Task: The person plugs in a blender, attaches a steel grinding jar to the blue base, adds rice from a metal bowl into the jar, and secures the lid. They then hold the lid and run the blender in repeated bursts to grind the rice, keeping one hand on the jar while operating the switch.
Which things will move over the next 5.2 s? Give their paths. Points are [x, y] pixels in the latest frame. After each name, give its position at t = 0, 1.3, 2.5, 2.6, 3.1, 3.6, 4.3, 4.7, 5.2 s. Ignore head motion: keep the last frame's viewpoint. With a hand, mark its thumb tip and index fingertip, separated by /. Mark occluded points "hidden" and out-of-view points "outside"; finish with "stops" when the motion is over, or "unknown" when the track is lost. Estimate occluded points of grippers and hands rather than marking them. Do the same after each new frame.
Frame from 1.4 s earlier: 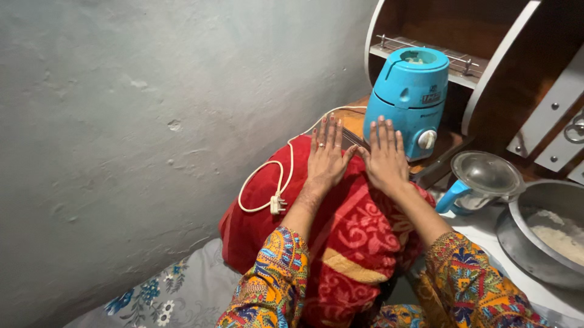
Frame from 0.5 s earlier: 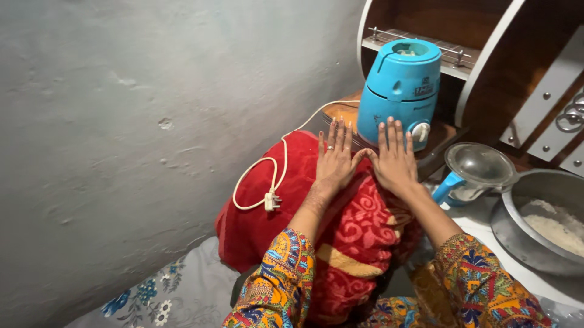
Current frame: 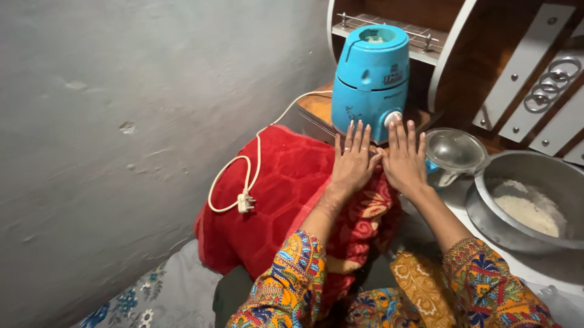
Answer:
white power plug with cord: [245, 203] hidden [253, 110] [250, 87] outside outside hidden hidden hidden
left hand: [380, 155]/[367, 127] [266, 160]/[252, 149] [249, 103]/[247, 101] [246, 90]/[246, 85] outside outside unknown
right hand: [380, 152]/[393, 122] [269, 162]/[268, 140] [249, 116]/[255, 108] [245, 94]/[250, 86] outside outside unknown

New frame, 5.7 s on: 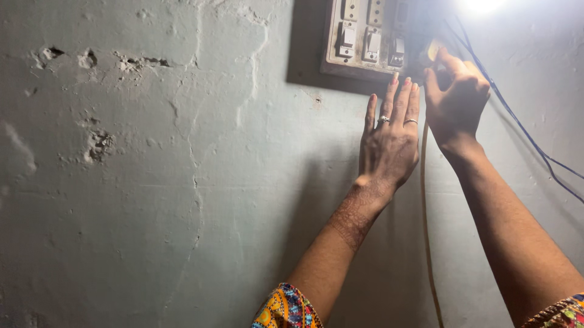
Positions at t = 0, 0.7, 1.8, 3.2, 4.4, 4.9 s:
white power plug with cord: [433, 51] [424, 56] [428, 75] hidden hidden hidden
left hand: [403, 125]/[411, 85] [394, 139]/[402, 94] [410, 161]/[413, 111] outside/[468, 312] outside unknown
right hand: [432, 72]/[441, 54] [428, 79]/[429, 65] [423, 111]/[442, 76] outside/[490, 300] outside unknown

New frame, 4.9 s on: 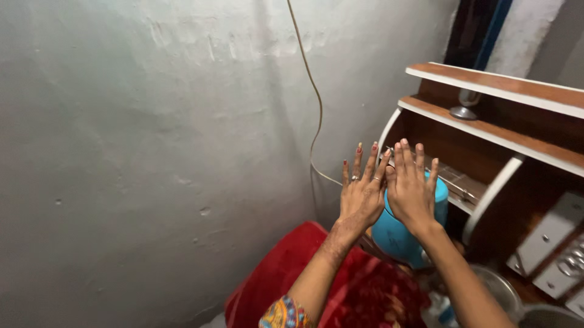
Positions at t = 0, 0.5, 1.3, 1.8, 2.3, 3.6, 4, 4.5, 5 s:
clear round jar lid: [495, 288] [495, 288] [495, 288] [495, 288] [495, 288] [549, 322] [426, 276] [351, 269] [355, 272]
left hand: [386, 179]/[387, 153] [390, 227]/[390, 200] [426, 261]/[422, 240] [458, 326]/[453, 297] outside/[455, 305] outside/[461, 313] [404, 294]/[387, 269] [339, 285]/[321, 268] [345, 290]/[325, 267]
right hand: [389, 169]/[399, 145] [404, 211]/[417, 192] [433, 257]/[451, 237] [465, 313]/[472, 293] outside/[467, 302] outside [461, 294]/[455, 291] [380, 281]/[376, 278] [388, 280]/[398, 267]

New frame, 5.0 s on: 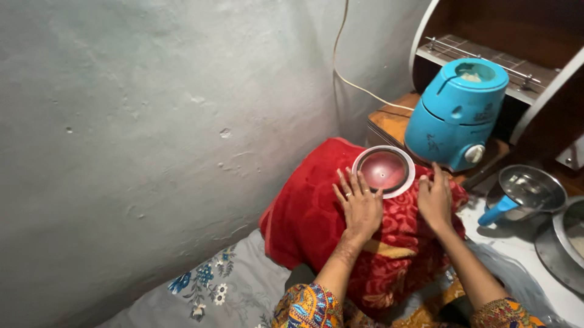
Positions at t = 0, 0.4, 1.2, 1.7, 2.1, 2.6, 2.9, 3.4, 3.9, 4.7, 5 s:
steel grinding jar with blue handle: [527, 194] [527, 194] [527, 194] [526, 203] [546, 195] [552, 115] [530, 67] [517, 26] [508, 26] [499, 33] [498, 36]
left hand: [381, 191]/[357, 172] [451, 207]/[433, 175] [509, 232]/[494, 207] [504, 231]/[488, 222] [519, 214]/[501, 206] [511, 135]/[497, 120] [485, 89]/[468, 77] [475, 36]/[461, 24] [458, 71]/[444, 46] [442, 76]/[435, 66] [440, 77]/[432, 68]
right hand: [424, 179]/[435, 165] [469, 194]/[488, 174] [532, 231]/[537, 214] [529, 225]/[533, 222] [550, 212]/[552, 207] [569, 128]/outside [566, 79]/[576, 67] [547, 26]/[557, 19] [534, 15]/[544, 9] [519, 34]/[533, 28] [521, 33]/[533, 28]

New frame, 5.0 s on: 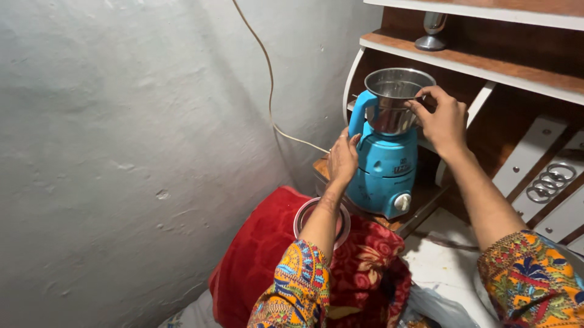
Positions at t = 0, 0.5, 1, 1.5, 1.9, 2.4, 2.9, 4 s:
large metal bowl of rice: [559, 302] [559, 302] [559, 302] [559, 302] [559, 302] [559, 303] [485, 266] [481, 268]
left hand: [357, 135]/[351, 127] [355, 129]/[349, 123] [353, 128]/[347, 122] [393, 159]/[371, 135] [435, 213]/[415, 187] [447, 271]/[437, 260] [432, 256]/[428, 249] [429, 265]/[424, 242]
right hand: [408, 102]/[418, 97] [402, 101]/[417, 97] [397, 102]/[415, 96] [405, 145]/[425, 113] [440, 206]/[462, 181] [486, 295]/[491, 284] [442, 277]/[438, 262] [439, 265]/[436, 270]

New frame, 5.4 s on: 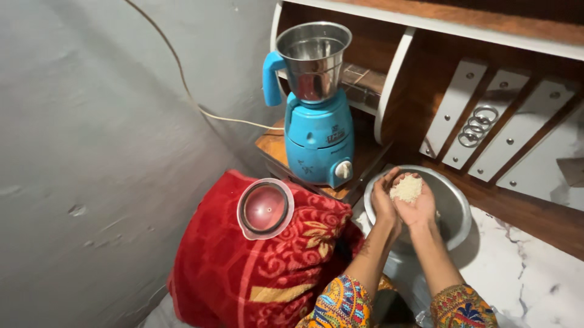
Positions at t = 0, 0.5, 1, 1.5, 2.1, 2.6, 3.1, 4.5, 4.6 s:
handful of white rice: [407, 189] [415, 178] [426, 174] [404, 142] [350, 142] [340, 126] [318, 34] hidden hidden
left hand: [381, 179]/[399, 170] [385, 170]/[399, 158] [394, 166]/[411, 151] [367, 132]/[386, 116] [302, 138]/[322, 114] [287, 120]/[308, 95] [266, 21]/[284, 2] [267, 10]/outside [273, 9]/outside
right hand: [418, 178]/[417, 177] [430, 165]/[418, 153] [447, 165]/[431, 145] [425, 129]/[409, 108] [369, 124]/[348, 104] [360, 107]/[336, 87] [337, 16]/outside [347, 3]/outside [358, 3]/outside

